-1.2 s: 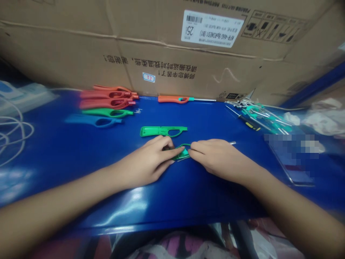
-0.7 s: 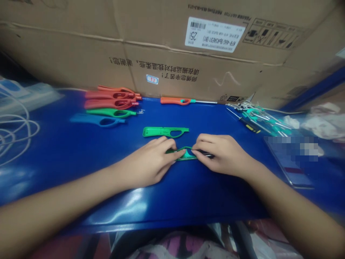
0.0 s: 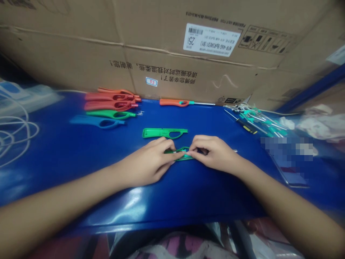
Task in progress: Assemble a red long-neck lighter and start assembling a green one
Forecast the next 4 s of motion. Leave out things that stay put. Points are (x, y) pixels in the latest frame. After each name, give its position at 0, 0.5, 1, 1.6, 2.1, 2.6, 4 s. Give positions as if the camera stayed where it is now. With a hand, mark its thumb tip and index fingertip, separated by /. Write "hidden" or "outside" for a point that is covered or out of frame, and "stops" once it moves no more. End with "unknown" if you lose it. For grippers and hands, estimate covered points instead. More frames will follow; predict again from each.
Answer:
left hand: (173, 161)/(188, 157) (172, 161)/(188, 157) (171, 162)/(187, 156) (172, 161)/(186, 156) (171, 161)/(185, 156) (172, 161)/(185, 156) (170, 155)/(177, 148)
right hand: (189, 153)/(191, 155) (222, 120)/(227, 128) (247, 119)/(245, 114) (249, 119)/(247, 114) (242, 118)/(245, 115) (252, 121)/(249, 119) (190, 154)/(186, 142)

